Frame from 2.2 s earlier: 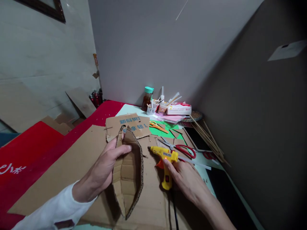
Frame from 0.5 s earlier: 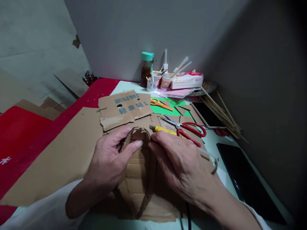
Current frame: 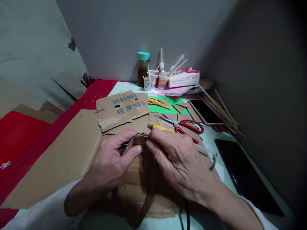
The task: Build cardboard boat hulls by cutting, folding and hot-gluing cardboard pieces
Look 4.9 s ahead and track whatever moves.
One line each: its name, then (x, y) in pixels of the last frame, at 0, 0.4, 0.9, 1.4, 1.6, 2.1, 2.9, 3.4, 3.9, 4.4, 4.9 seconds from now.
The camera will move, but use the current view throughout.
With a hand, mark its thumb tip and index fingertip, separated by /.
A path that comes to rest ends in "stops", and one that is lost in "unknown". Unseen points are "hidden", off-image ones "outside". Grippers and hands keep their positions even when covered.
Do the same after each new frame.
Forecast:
cardboard boat hull: (136, 179) (137, 181) (136, 188) (136, 187) (135, 187) (133, 189) (133, 188) (134, 195) (138, 197) (123, 202) (130, 183)
left hand: (142, 144)/(140, 150) (145, 145)/(146, 151) (144, 153)/(158, 154) (149, 149)/(158, 147) (148, 149)/(155, 152) (147, 150)/(146, 157) (143, 144)/(143, 153) (142, 148)/(148, 157) (143, 149)/(153, 156) (127, 145)/(133, 153) (123, 128)/(126, 133)
right hand: (150, 143)/(160, 156) (149, 145)/(162, 157) (154, 155)/(162, 169) (150, 149)/(160, 158) (151, 149)/(159, 157) (146, 150)/(156, 154) (146, 149)/(156, 160) (143, 151)/(158, 164) (143, 151)/(152, 157) (178, 117)/(178, 128) (152, 134)/(160, 151)

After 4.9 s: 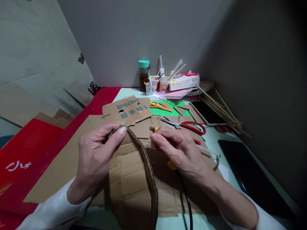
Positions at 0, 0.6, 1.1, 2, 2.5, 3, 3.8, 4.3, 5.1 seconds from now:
left hand: (125, 130)/(128, 134) (124, 127)/(127, 132) (127, 129)/(130, 135) (126, 130)/(130, 137) (126, 129)/(129, 136) (126, 129)/(129, 136) (134, 137)/(137, 144) (136, 134)/(137, 136) (135, 134)/(126, 130)
right hand: (151, 135)/(159, 151) (160, 138)/(170, 155) (154, 133)/(149, 135) (155, 134)/(169, 154) (169, 139)/(165, 150) (158, 140)/(150, 144) (143, 149)/(149, 159) (144, 149)/(147, 158) (144, 150)/(146, 159)

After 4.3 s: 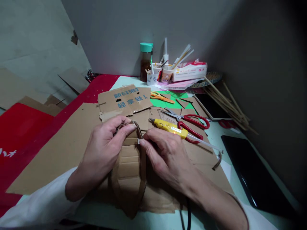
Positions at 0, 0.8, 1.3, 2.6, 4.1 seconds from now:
cardboard boat hull: (130, 169) (128, 170) (128, 176) (140, 170) (141, 169)
left hand: (134, 124)/(134, 127) (131, 124)/(121, 118) (122, 132)/(126, 129) unknown
right hand: (141, 142)/(145, 151) (141, 143)/(144, 153) (142, 146)/(144, 156) (140, 139)/(143, 122) (156, 123)/(154, 115)

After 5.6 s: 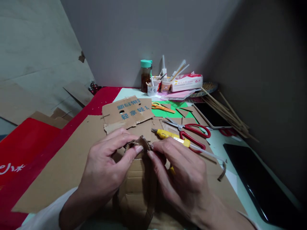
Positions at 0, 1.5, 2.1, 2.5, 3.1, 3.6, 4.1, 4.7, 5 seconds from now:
cardboard boat hull: (137, 182) (137, 186) (146, 196) (135, 173) (126, 195) (141, 148) (152, 158) (154, 155) (158, 154)
left hand: (138, 144)/(143, 146) (142, 145)/(146, 146) (148, 150)/(150, 154) (129, 137)/(128, 142) (115, 152)/(123, 150) (130, 132)/(130, 135) (145, 149)/(143, 152) (151, 156)/(154, 139) (149, 159)/(157, 138)
right hand: (154, 154)/(148, 157) (154, 145)/(153, 140) (151, 155)/(151, 137) (171, 134)/(172, 148) (139, 180)/(134, 164) (142, 175)/(145, 150) (152, 155)/(166, 162) (156, 154)/(170, 164) (165, 154)/(172, 171)

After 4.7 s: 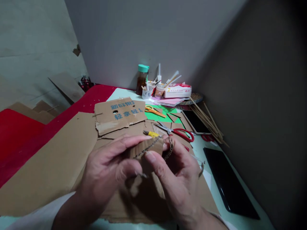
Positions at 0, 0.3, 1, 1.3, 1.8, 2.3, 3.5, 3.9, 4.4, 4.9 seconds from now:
cardboard boat hull: (146, 153) (150, 153) (150, 153) (144, 150) (139, 166) (138, 167) (138, 118) (115, 119) (113, 120) (121, 125)
left hand: (145, 154)/(148, 140) (142, 157)/(151, 139) (140, 155)/(155, 140) (137, 149)/(147, 138) (143, 156)/(140, 165) (141, 151)/(145, 160) (123, 127)/(134, 134) (126, 130)/(118, 133) (126, 127)/(120, 125) (141, 137)/(139, 136)
right hand: (149, 152)/(160, 161) (156, 152)/(161, 167) (154, 150)/(155, 159) (153, 149)/(152, 151) (148, 165)/(145, 177) (149, 162)/(146, 173) (163, 146)/(154, 146) (169, 139)/(163, 131) (151, 139)/(145, 140) (149, 143)/(144, 136)

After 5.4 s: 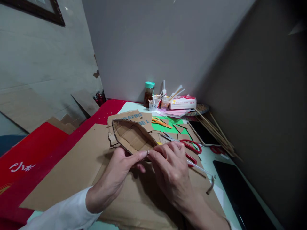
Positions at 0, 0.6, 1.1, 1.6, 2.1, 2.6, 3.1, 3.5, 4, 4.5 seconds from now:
cardboard boat hull: (134, 137) (137, 140) (134, 139) (136, 138) (132, 135) (117, 127) (125, 136) (125, 137) (126, 135) (123, 132)
left hand: (150, 151)/(148, 152) (152, 152)/(148, 151) (153, 153)/(147, 157) (152, 152)/(149, 157) (142, 144)/(140, 144) (129, 136)/(126, 139) (145, 148)/(138, 144) (148, 151)/(143, 159) (147, 153)/(144, 171) (151, 155)/(144, 160)
right hand: (153, 156)/(149, 157) (159, 155)/(158, 158) (153, 155)/(150, 157) (154, 157)/(153, 160) (158, 167)/(163, 181) (147, 194)/(155, 210) (162, 145)/(161, 149) (155, 149)/(157, 158) (154, 152)/(155, 163) (151, 157)/(152, 162)

